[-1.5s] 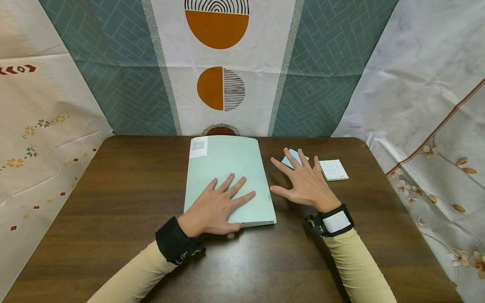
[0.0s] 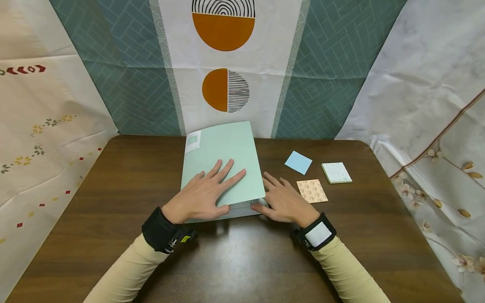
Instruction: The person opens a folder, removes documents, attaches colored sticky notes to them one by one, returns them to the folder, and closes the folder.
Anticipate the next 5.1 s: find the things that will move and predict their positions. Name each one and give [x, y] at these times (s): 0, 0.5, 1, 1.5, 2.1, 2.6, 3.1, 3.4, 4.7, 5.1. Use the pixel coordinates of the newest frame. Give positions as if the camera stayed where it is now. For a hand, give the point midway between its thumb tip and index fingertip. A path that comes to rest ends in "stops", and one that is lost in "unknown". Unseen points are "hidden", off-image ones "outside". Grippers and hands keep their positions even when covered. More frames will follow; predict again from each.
mint green folder: [222, 171] [222, 171] [222, 170] [213, 166] [213, 167] [200, 171] [185, 171] stops
left hand: [235, 188] [234, 188] [231, 183] [219, 175] [222, 181] [198, 165] [144, 151] [122, 151] [117, 173] unknown

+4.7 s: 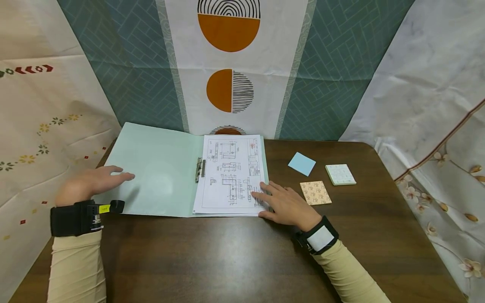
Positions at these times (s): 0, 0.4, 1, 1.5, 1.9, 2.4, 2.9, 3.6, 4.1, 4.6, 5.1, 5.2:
mint green folder: [189, 173] [189, 173] [189, 173] [188, 171] [188, 171] [188, 171] [189, 171] [207, 174] [217, 175] stops
stack of technical drawings: [230, 174] [230, 174] [230, 174] [230, 174] [230, 174] [230, 174] [230, 174] [248, 176] [260, 176] stops
right hand: [254, 205] [254, 205] [254, 205] [254, 205] [254, 205] [254, 205] [255, 205] [274, 208] [285, 209] [268, 197] [242, 185] [236, 184]

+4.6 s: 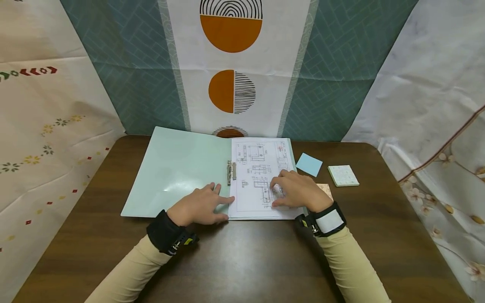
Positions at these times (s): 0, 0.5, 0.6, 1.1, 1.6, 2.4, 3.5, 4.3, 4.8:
right hand: [270, 198] [244, 186] [238, 185] [228, 181] [225, 183] stops

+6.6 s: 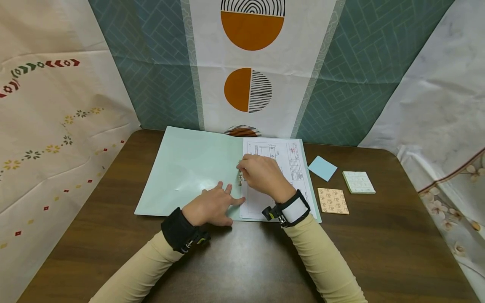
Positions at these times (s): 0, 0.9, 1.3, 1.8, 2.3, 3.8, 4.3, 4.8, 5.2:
mint green folder: [230, 176] [230, 176] [230, 176] [230, 176] [230, 176] [230, 176] [230, 176] [230, 177] [221, 177]
left hand: [236, 213] [237, 212] [237, 213] [237, 212] [236, 212] [235, 210] [235, 208] [232, 208] [220, 210]
right hand: [237, 170] [236, 174] [236, 171] [237, 164] [241, 162] [290, 160] [298, 157] stops

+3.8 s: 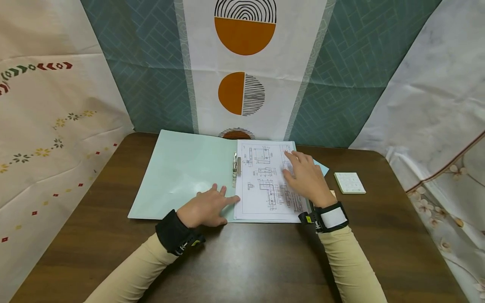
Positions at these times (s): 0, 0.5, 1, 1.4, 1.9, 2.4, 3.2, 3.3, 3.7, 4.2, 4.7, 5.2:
mint green folder: [225, 178] [225, 178] [224, 178] [215, 179] [202, 177] [189, 175] stops
stack of technical drawings: [269, 180] [269, 180] [269, 180] [260, 182] [245, 181] [234, 177] [234, 176] [234, 176] [233, 176] [233, 177] [237, 176] [258, 176]
left hand: [230, 212] [229, 210] [227, 210] [215, 212] [202, 206] [192, 201] stops
right hand: [283, 161] [291, 159] [291, 159] [291, 159] [292, 158] [290, 159] [270, 167] [267, 169] [263, 172] [259, 173] [264, 174] [286, 175]

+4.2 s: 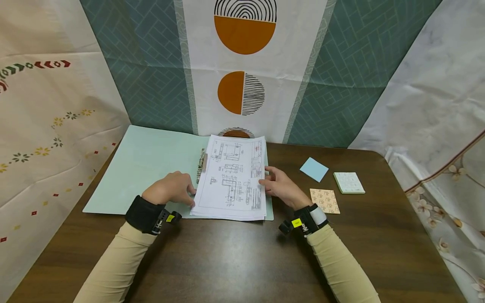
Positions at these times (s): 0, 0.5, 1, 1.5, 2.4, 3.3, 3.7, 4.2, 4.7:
stack of technical drawings: [232, 177] [236, 175] [257, 175] [270, 185] [265, 198] stops
right hand: [259, 173] [263, 173] [286, 174] [298, 183] [305, 185] [309, 159] [307, 164] [308, 167] [308, 169]

